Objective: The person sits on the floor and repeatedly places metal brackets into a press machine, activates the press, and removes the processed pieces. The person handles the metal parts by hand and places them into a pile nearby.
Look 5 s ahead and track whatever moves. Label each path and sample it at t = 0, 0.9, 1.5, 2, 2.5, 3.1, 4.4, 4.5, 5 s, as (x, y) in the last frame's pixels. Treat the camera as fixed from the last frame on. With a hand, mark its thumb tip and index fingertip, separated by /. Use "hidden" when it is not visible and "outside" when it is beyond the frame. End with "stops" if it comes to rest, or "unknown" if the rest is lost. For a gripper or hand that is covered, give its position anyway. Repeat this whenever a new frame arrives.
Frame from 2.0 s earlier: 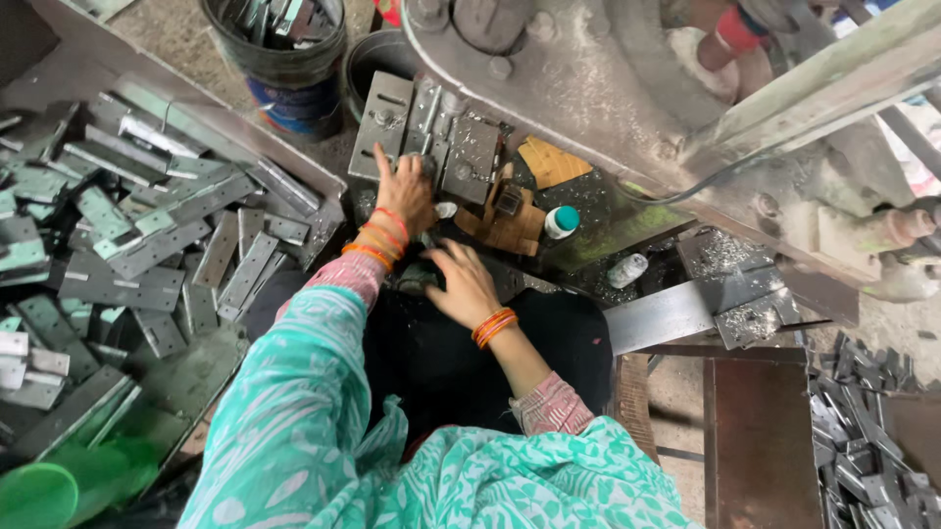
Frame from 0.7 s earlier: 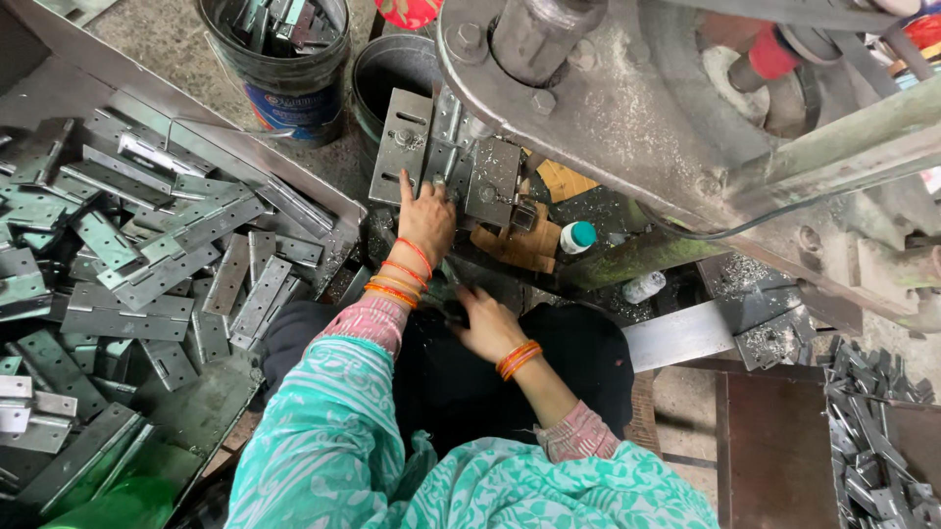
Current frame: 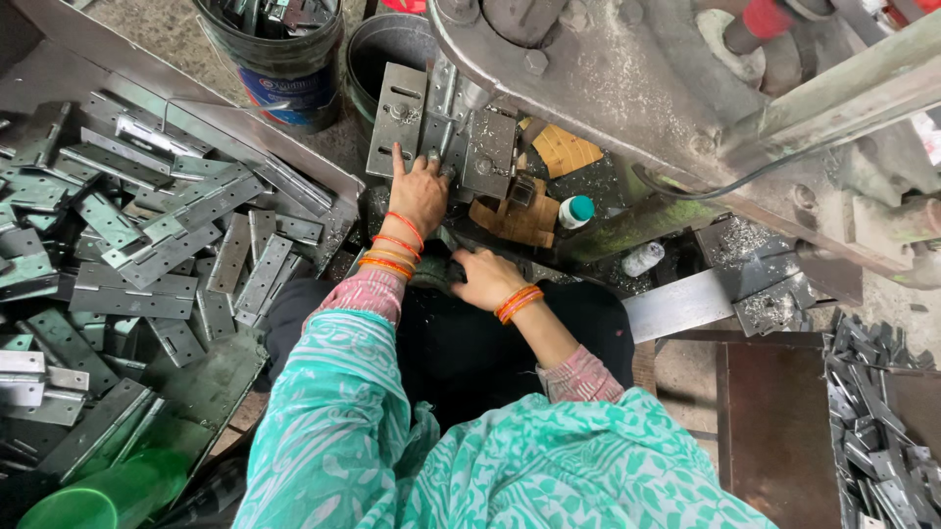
steel hinge: (445, 126) (438, 126) (445, 131) (446, 121) (442, 111) (450, 116) (447, 105) (446, 119) (444, 170)
machine lever with black handle: (454, 260) (449, 262) (452, 297) (457, 261) (457, 286) (454, 300) (455, 275) stops
left hand: (439, 184)/(439, 178) (437, 183)/(436, 181) (440, 183)/(442, 177) (438, 173)/(430, 169) (434, 164)/(428, 160) (445, 154)/(437, 154) (440, 148)/(433, 143) (440, 167)/(430, 167) (427, 209)/(425, 191)
right hand: (457, 288)/(457, 260) (450, 291)/(450, 261) (445, 329)/(446, 299) (460, 289)/(462, 262) (452, 316)/(452, 282) (449, 329)/(449, 297) (456, 310)/(458, 277) (456, 303)/(458, 273) (453, 303)/(456, 275)

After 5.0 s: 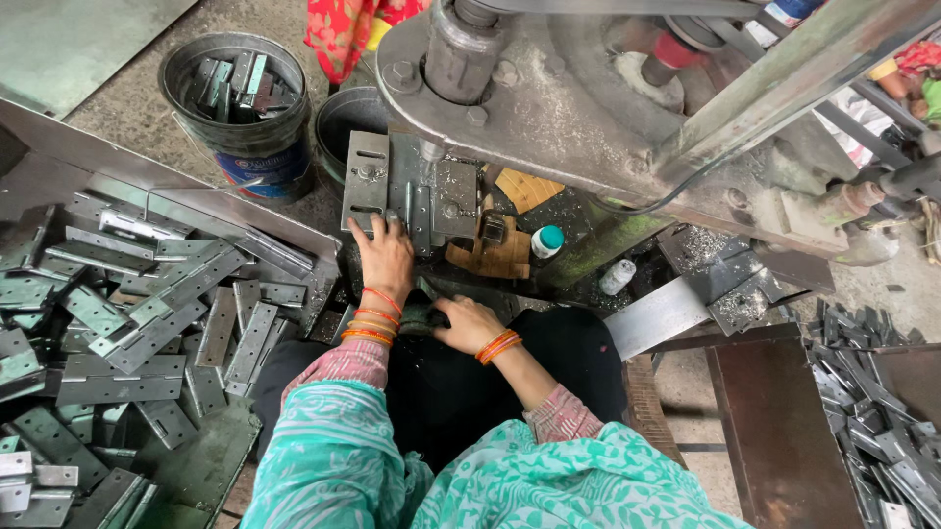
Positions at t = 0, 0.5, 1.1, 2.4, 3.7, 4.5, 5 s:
steel hinge: (410, 213) (409, 209) (421, 231) (408, 187) (408, 179) (407, 176) (410, 169)
machine lever with black handle: (435, 304) (449, 307) (449, 307) (442, 326) (442, 321) (440, 330) (437, 308)
left hand: (400, 250)/(396, 234) (397, 234)/(394, 218) (392, 227)/(380, 200) (401, 227)/(399, 221) (409, 216)/(403, 217) (407, 215)/(402, 213) (408, 205)/(406, 203)
right hand: (435, 333)/(436, 307) (451, 282)/(458, 261) (452, 255)/(449, 237) (440, 360)/(436, 324) (437, 345)/(433, 318) (439, 363)/(433, 332) (441, 337)/(439, 305)

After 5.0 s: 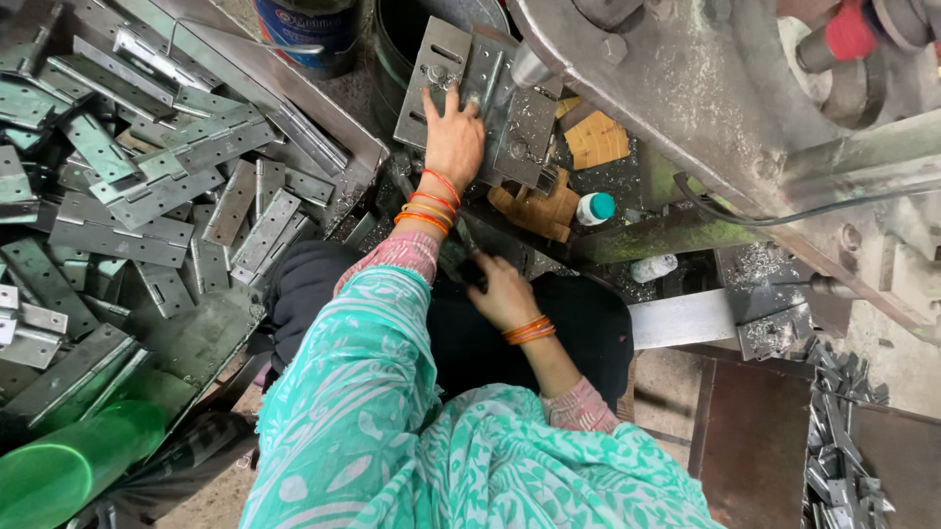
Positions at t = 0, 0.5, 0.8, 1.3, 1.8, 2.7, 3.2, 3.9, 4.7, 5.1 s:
steel hinge: (490, 88) (489, 83) (490, 81) (496, 69) (498, 72) hidden hidden hidden hidden hidden
steel hinge: (266, 235) (266, 235) (266, 235) (266, 235) (266, 235) (270, 230) (272, 227) (268, 231) (214, 262) (187, 264)
machine lever with black handle: (470, 257) (472, 254) (467, 282) (474, 249) (466, 281) (485, 253) stops
left hand: (475, 132)/(470, 127) (474, 129)/(465, 125) (479, 130)/(472, 123) (480, 133)/(468, 124) (485, 123)/(475, 111) (276, 266)/(248, 235) (289, 260)/(273, 241) (261, 250)/(233, 229) (198, 291)/(173, 277) (133, 252)/(94, 230)
right hand: (468, 291)/(475, 257) (469, 284)/(475, 251) (457, 311)/(462, 277) (474, 283)/(480, 251) (455, 313)/(456, 283) (477, 279)/(483, 251) stops

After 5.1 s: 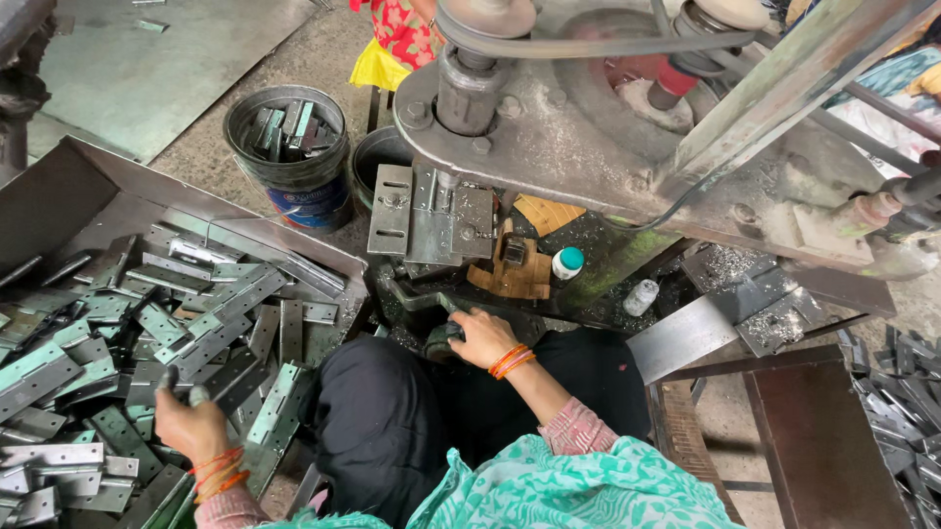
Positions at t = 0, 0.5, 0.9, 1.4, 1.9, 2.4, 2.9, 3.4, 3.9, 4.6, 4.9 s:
steel hinge: (232, 385) (371, 244) (422, 238) (426, 229) (422, 226) (422, 225) (422, 229) (424, 223) (431, 212) (425, 220) (421, 212)
machine lever with black handle: (453, 319) (448, 320) (444, 322) (448, 320) (448, 336) (449, 341) (443, 329) (442, 330) (458, 347) (450, 344) (450, 349)
left hand: (198, 389)/(173, 378) (333, 251)/(311, 218) (412, 275)/(404, 249) (411, 266)/(414, 252) (407, 261)/(409, 256) (407, 258)/(408, 255) (413, 257)/(413, 255) (418, 260)/(414, 257) (418, 254)/(416, 249) (415, 249)/(414, 247) (414, 246)/(410, 238)
right hand: (451, 343)/(453, 321) (445, 347)/(446, 324) (440, 346)/(443, 323) (444, 357)/(448, 330) (449, 375)/(445, 343) (448, 376)/(444, 343) (445, 361)/(446, 332) (442, 359)/(445, 330) (453, 377)/(451, 347) (448, 376)/(448, 344) (446, 382)/(444, 351)

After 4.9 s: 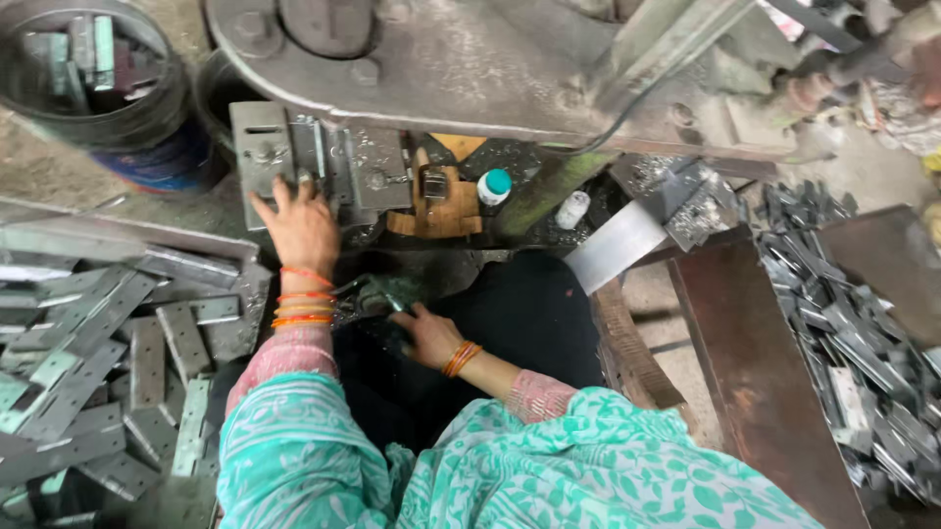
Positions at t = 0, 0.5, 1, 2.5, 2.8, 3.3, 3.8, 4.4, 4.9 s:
steel hinge: (322, 159) (326, 154) (332, 159) (323, 145) (327, 141) (334, 132) (330, 188) (337, 210) (384, 218)
machine lever with black handle: (397, 314) (394, 320) (383, 294) (397, 325) (390, 294) (405, 325) (388, 306) (390, 307) (404, 308)
left hand: (324, 204)/(316, 193) (332, 194)/(327, 194) (338, 193)/(324, 186) (335, 198)/(325, 188) (338, 184)/(322, 173) (340, 176)/(327, 168) (338, 242)/(332, 240) (333, 247)/(328, 232) (337, 231)/(326, 217)
right hand: (401, 351)/(390, 319) (400, 350)/(395, 319) (391, 331)/(386, 299) (404, 357)/(391, 324) (403, 324)/(397, 292) (409, 354)/(398, 326) (395, 343)/(389, 313) (394, 341)/(390, 310) (406, 244)/(411, 225)

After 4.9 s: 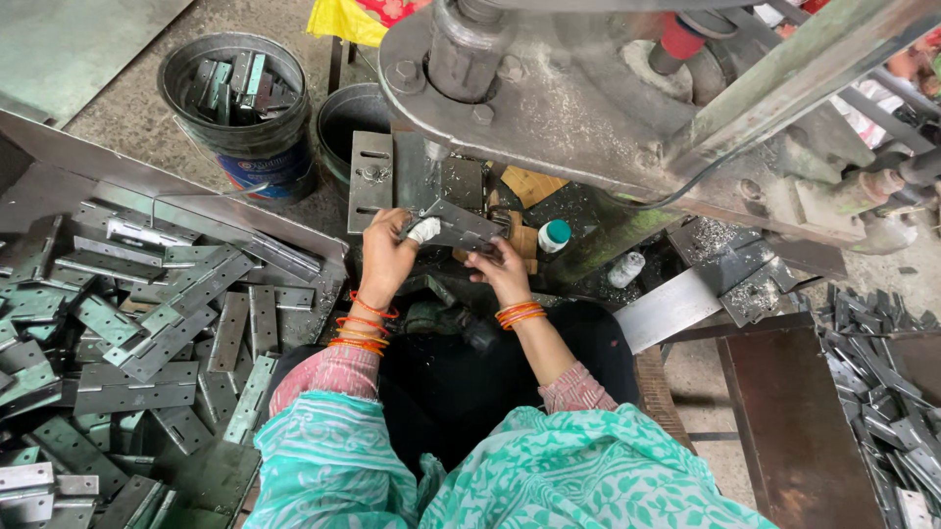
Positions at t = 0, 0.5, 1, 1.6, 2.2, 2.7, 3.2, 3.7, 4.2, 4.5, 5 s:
steel hinge: (460, 228) (432, 232) (413, 205) (417, 195) (416, 189) (410, 180) (418, 162) (416, 179) (416, 173) stops
machine lever with black handle: (462, 313) (462, 313) (462, 313) (448, 309) (445, 306) (452, 333) (452, 322) (441, 301) (451, 322) (446, 308) (447, 313)
left hand: (421, 231)/(414, 217) (386, 224)/(379, 204) (412, 245)/(408, 238) (416, 237)/(410, 235) (408, 243)/(408, 237) (412, 230)/(410, 226) (415, 210)/(413, 207) (417, 217)/(409, 206) (424, 216)/(409, 209) stops
right hand: (473, 255)/(480, 240) (464, 255)/(461, 244) (433, 266)/(424, 237) (456, 339)/(452, 307) (450, 335)/(449, 305) (450, 363)/(446, 329) (455, 355)/(454, 320) (446, 334)/(447, 305) (453, 348)/(449, 313) (453, 336)/(452, 308) (452, 345)/(449, 313)

